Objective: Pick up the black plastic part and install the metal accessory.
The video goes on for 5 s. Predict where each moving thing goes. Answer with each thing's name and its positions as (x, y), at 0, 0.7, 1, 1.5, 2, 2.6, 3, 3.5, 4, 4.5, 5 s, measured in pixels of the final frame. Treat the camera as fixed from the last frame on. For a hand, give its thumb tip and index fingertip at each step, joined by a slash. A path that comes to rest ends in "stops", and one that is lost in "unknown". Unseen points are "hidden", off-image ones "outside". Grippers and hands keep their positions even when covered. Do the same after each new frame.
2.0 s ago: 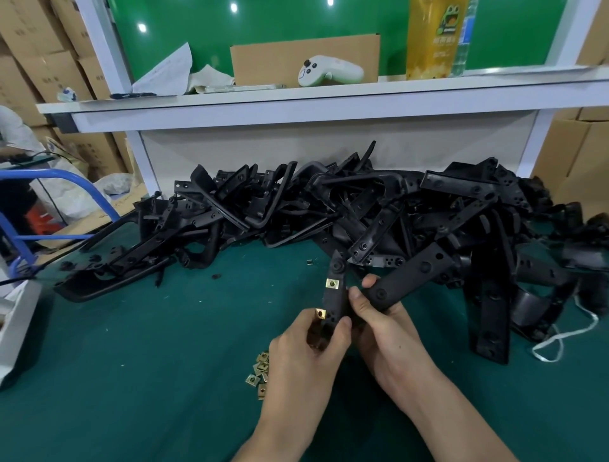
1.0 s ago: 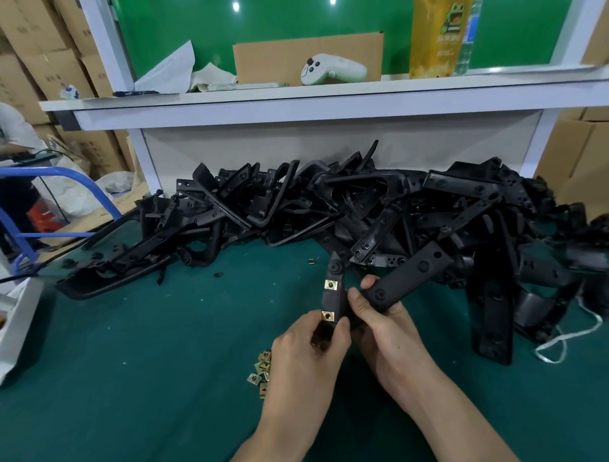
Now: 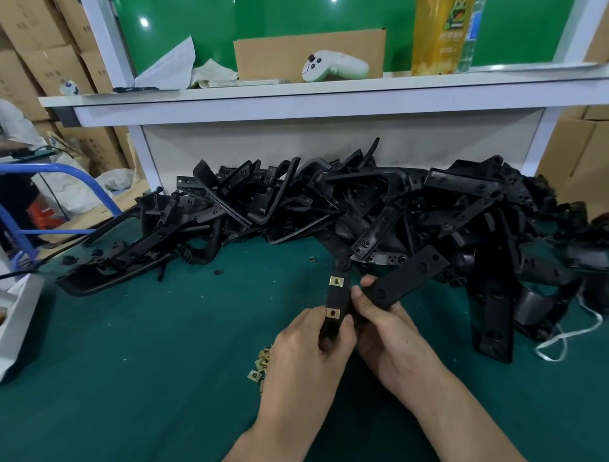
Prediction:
brass clip nut: (333, 312) (347, 311) (347, 312) (348, 312) (349, 313) (348, 314) (342, 313) (335, 313) (326, 313) stops
left hand: (353, 320)/(340, 343) (342, 303)/(356, 315) (347, 309)/(355, 329) (349, 311)/(353, 328) (346, 317)/(358, 326) (347, 311)/(353, 327) (347, 312)/(352, 327) (353, 312)/(345, 321) (344, 310)/(328, 336) (347, 314)/(325, 339) (346, 315)/(326, 337)

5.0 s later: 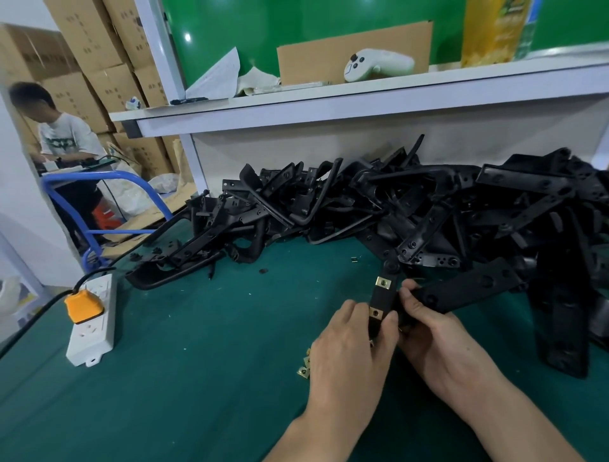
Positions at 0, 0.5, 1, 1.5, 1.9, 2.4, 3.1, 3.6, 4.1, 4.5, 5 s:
black plastic bracket: (431, 298) (427, 303) (428, 301) (402, 281) (391, 289) (390, 304) (389, 308) (389, 304) (395, 275) (387, 256) (399, 292)
brass clip nut: (376, 313) (366, 307) (370, 309) (350, 291) (361, 290) (372, 299) (370, 300) (371, 295) (373, 292) (369, 302) (375, 286)
left hand: (397, 317)/(375, 338) (388, 311)/(374, 333) (390, 312)/(369, 338) (370, 294)/(363, 276) (370, 305)/(366, 279) (383, 315)/(382, 297) (382, 314)/(382, 299) (379, 305)/(380, 288) (380, 300)/(372, 284) (368, 304)/(368, 294) (386, 300)/(377, 279)
right hand: (399, 293)/(396, 283) (395, 301)/(393, 281) (393, 301)/(395, 282) (459, 263)/(475, 259) (386, 302)/(399, 244) (403, 306)/(388, 287) (400, 309)/(385, 288) (396, 306)/(388, 283) (393, 295)/(421, 280) (406, 306)/(423, 307) (407, 293)/(419, 264)

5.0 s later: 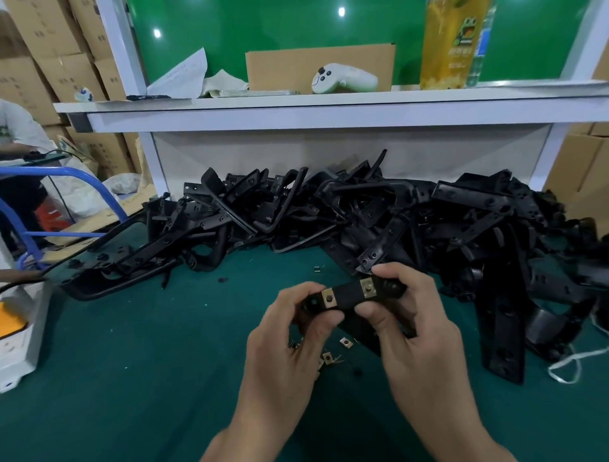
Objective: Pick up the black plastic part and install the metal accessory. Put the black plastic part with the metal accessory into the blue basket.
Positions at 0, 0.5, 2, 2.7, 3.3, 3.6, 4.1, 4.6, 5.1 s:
black plastic bracket: (352, 305) (352, 311) (346, 320) (536, 411) hidden hidden hidden hidden hidden
black plastic bracket: (393, 271) (393, 271) (393, 271) (393, 271) (393, 271) (393, 271) (393, 271) (393, 271) (384, 283)
left hand: (339, 313)/(332, 291) (341, 317)/(333, 291) (328, 305)/(335, 296) (493, 361)/(513, 361) unknown
right hand: (360, 306)/(372, 277) (360, 305)/(364, 284) (354, 304)/(373, 269) (549, 347)/(576, 300) unknown

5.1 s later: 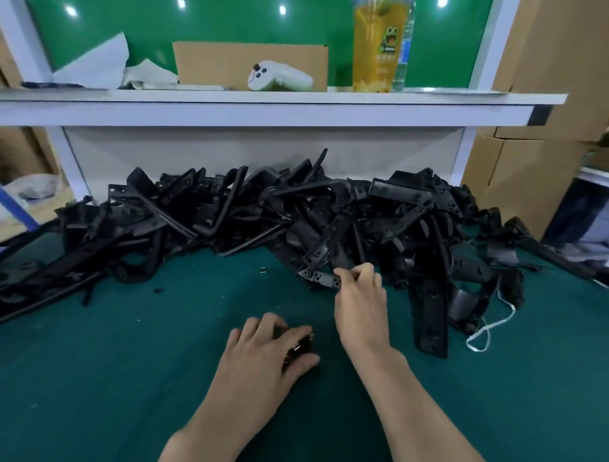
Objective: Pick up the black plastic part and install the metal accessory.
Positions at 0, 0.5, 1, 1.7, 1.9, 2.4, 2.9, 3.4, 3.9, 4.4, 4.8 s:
black plastic bracket: (328, 278) (357, 240) (341, 285) (347, 290) (335, 305) (321, 323) (326, 322) stops
brass clip nut: hidden hidden hidden (279, 307) (288, 311) (286, 306) (263, 297) (247, 303) (258, 303) (269, 299) (263, 302)
left hand: (317, 353)/(313, 325) (305, 343)/(308, 332) (306, 357)/(302, 352) (276, 311)/(284, 300) (284, 316)/(293, 304) (280, 311)/(290, 288) (256, 296)/(279, 300) (252, 304)/(265, 298) (254, 300)/(269, 294) (263, 307)/(277, 292) (266, 308)/(276, 286)
right hand: (345, 288)/(340, 262) (358, 227)/(377, 209) (348, 266)/(340, 254) (337, 283)/(359, 280) (323, 306)/(343, 308) (301, 340)/(305, 292) (287, 345)/(313, 281) (290, 340)/(315, 281) (293, 339)/(316, 279) (295, 337)/(317, 279) (297, 335)/(319, 278)

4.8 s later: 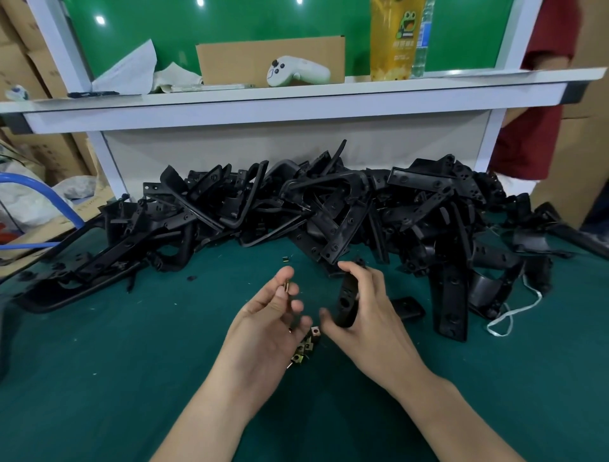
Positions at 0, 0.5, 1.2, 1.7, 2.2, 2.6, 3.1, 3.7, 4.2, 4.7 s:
black plastic bracket: (349, 303) (349, 304) (341, 312) (335, 314) (335, 314) (334, 315) (332, 316) (332, 298) (333, 300) (338, 292)
brass clip nut: (286, 286) (269, 280) (304, 295) (311, 306) (312, 308) (312, 310) (313, 313) (307, 298) (312, 302) (314, 295)
left hand: (290, 291)/(299, 271) (279, 286)/(281, 268) (296, 285)/(306, 309) (306, 291)/(315, 313) (307, 292)/(314, 317) (311, 290)/(312, 320) (310, 291)/(309, 324) (322, 315)/(306, 294) (322, 317)/(314, 309) (323, 313)/(316, 300)
right hand: (319, 317)/(339, 265) (319, 317)/(339, 265) (308, 332)/(321, 274) (305, 337)/(316, 269) (298, 344)/(312, 270) (299, 347)/(311, 268) (295, 351)/(312, 268) (321, 318)/(340, 250) (317, 317)/(342, 252) (322, 308)/(368, 241)

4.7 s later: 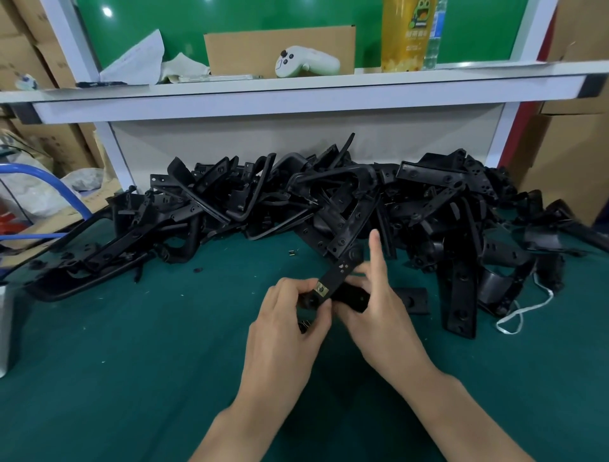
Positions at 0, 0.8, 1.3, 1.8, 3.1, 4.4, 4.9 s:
black plastic bracket: (345, 286) (355, 285) (332, 282) (355, 283) (342, 285) (346, 294) (361, 285)
brass clip nut: (322, 289) (320, 290) (306, 296) (328, 284) (328, 281) (348, 270) hidden
brass clip nut: hidden hidden hidden hidden hidden (317, 304) (327, 296)
left hand: (330, 306)/(323, 294) (320, 303)/(320, 284) (298, 308)/(303, 289) (334, 303)/(325, 283) (325, 315)/(316, 321) (313, 305)/(321, 295) (322, 307)/(331, 287)
right hand: (329, 302)/(378, 235) (334, 295)/(342, 284) (344, 289)/(338, 304) (340, 291)/(338, 271) (336, 297)/(335, 295) (324, 313)/(338, 313) (336, 296)/(336, 298)

